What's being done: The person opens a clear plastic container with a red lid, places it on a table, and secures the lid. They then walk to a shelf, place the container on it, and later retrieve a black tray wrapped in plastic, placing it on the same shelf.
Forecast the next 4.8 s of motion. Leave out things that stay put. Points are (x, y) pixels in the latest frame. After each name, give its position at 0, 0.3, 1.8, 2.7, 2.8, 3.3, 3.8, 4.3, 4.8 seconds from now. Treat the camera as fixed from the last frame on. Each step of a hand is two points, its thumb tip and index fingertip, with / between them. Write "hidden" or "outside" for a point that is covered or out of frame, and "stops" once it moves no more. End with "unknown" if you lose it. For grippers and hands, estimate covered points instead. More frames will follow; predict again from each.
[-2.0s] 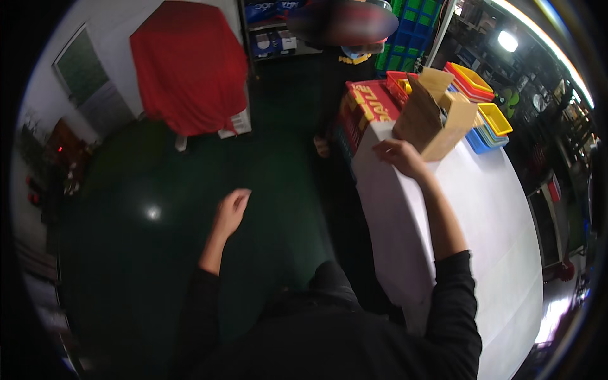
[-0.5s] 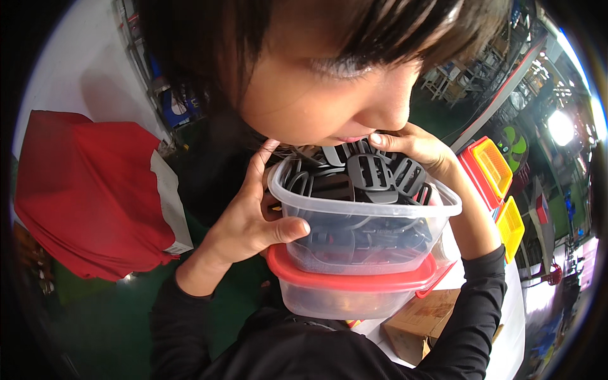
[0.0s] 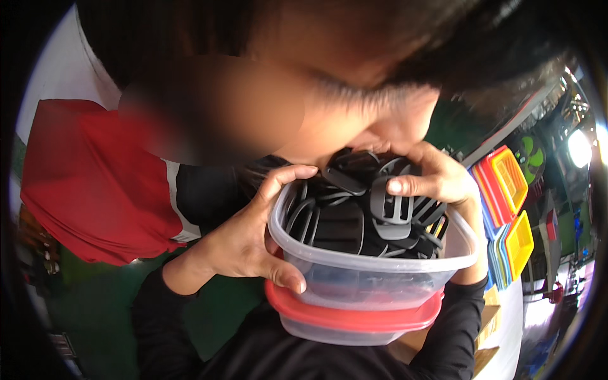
clear plastic container of black buckles: (369, 233) (371, 232) (377, 338) (392, 301) (392, 301) (397, 295) (400, 298) (396, 294) (398, 292)
left hand: (303, 300)/(309, 165) (302, 297)/(307, 164) (330, 361)/(325, 286) (356, 320)/(360, 282) (362, 320)/(357, 288) (370, 316)/(366, 283) (377, 319)/(376, 287) (381, 326)/(378, 288) (383, 244)/(389, 244)
right hand: (387, 190)/(361, 152) (387, 195)/(356, 154) (420, 361)/(401, 336) (411, 279)/(405, 261) (409, 278)/(402, 262) (423, 266)/(410, 254) (488, 242)/(485, 232) (422, 314)/(425, 310) (423, 317)/(421, 313)

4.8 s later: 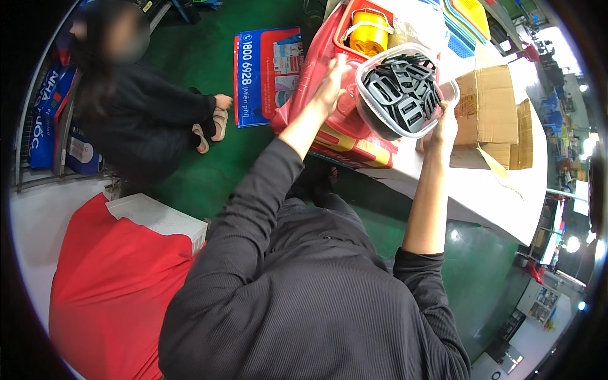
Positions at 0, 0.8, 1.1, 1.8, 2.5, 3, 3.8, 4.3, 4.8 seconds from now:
clear plastic container of black buckles: (401, 92) (380, 87) (377, 81) (388, 80) stops
open cardboard box: (486, 116) (486, 116) (486, 116) (486, 116) (472, 124) (488, 105) (493, 65) (489, 58) (489, 58)
left hand: (343, 57)/(347, 58) (334, 84)/(335, 70) (328, 83)/(332, 87) (325, 73)/(321, 56) (460, 128)/(457, 110) (454, 52)/(452, 57) (460, 41)/(449, 36) (485, 103)/(479, 86) (316, 62)/(265, 62)
right hand: (443, 102)/(437, 100) (418, 87)/(414, 80) (415, 85)/(412, 76) (418, 87)/(425, 85) (450, 174)/(440, 168) (472, 137)/(461, 129) (488, 88)/(479, 85) (474, 118)/(470, 116) (452, 95)/(450, 85)

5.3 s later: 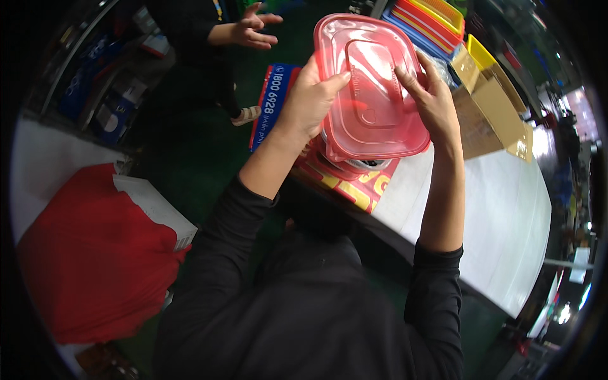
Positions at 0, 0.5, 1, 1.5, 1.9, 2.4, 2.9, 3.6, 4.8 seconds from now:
clear plastic container of black buckles: (369, 163) (355, 123) (416, 153) (430, 199) (433, 199) (441, 200) stops
red plastic lid: (371, 87) (393, 134) (444, 172) (456, 208) (477, 212) (470, 221) (467, 231) (466, 234) (462, 232)
left hand: (346, 64)/(346, 47) (344, 104)/(344, 100) (407, 135)/(405, 125) (426, 199)/(423, 189) (421, 188)/(417, 180) (436, 181)/(440, 171) (441, 195)/(445, 184) (440, 214)/(451, 203) (443, 212)/(453, 198)
right hand: (403, 67)/(411, 57) (420, 142)/(408, 138) (462, 168)/(452, 161) (463, 210)/(457, 207) (462, 214)/(453, 209) (460, 227)/(452, 221) (458, 239)/(452, 232) stops

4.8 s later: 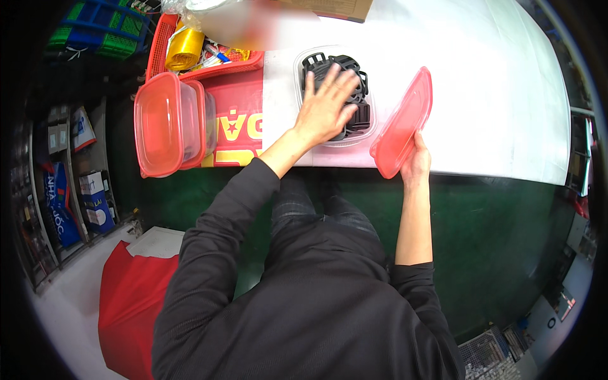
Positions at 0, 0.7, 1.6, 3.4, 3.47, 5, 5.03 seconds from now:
clear plastic container of black buckles: (335, 96) (335, 96) (337, 98) (338, 96) (338, 96) (319, 61) (316, 62)
red plastic lid: (403, 123) (400, 112) (339, 94) (339, 89) (336, 92) (318, 57) (317, 58)
left hand: (355, 107)/(357, 80) (343, 117)/(344, 84) (310, 85)/(291, 68) (344, 87)/(340, 60) (341, 88)/(338, 62) (343, 78)/(323, 50) (344, 78)/(323, 50)
right hand: (420, 131)/(409, 122) (417, 118)/(405, 112) (370, 78)/(374, 73) (350, 104)/(361, 79) (349, 104)/(363, 79) (327, 33)/(335, 10) (324, 34)/(329, 11)

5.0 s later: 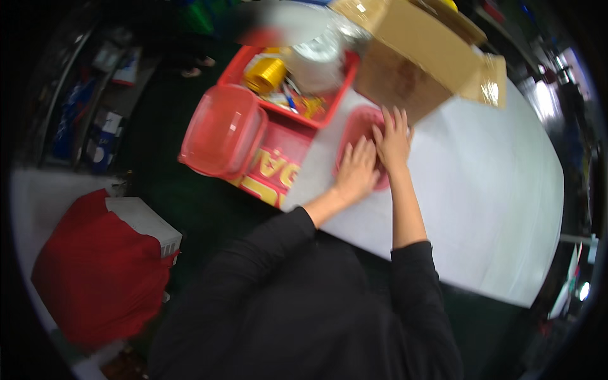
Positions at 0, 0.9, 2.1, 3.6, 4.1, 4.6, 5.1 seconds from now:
stack of labelled red-lidded containers: hidden hidden hidden (113, 5) (113, 5) (97, 17) (105, 5)
left hand: (377, 173)/(373, 144) (218, 229)/(221, 219) (86, 148)/(88, 144) unknown
right hand: (379, 131)/(392, 115) (389, 120)/(406, 101) (86, 112)/(82, 114) (151, 60)/(154, 60) (88, 28)/(88, 20) (79, 38)/(84, 20) (84, 30)/(89, 13)

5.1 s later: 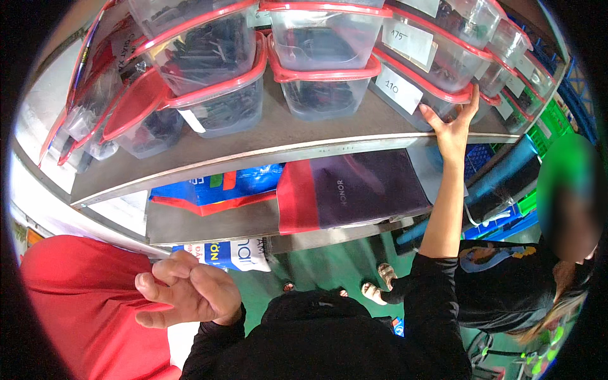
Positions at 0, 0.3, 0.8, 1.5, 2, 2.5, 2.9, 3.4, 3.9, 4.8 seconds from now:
stack of labelled red-lidded containers: (432, 55) (436, 57) (439, 60) (443, 62) (439, 59) (422, 60) (414, 60) (427, 63) hidden hidden
left hand: (189, 274)/(126, 316) (207, 253)/(141, 286) (237, 239)/(177, 250) (253, 232)/(207, 230) (257, 227)/(222, 220) (280, 231)/(257, 225) (314, 225)/(303, 213) (367, 229)/(361, 211) (392, 287)/(387, 278) outside
right hand: (420, 107)/(476, 86) (420, 107)/(478, 87) (411, 111)/(480, 94) (440, 116)/(469, 106) (458, 112)/(478, 85) (420, 108)/(475, 94) (392, 122)/(467, 102) (400, 141)/(449, 113) (379, 238)/(417, 222) outside

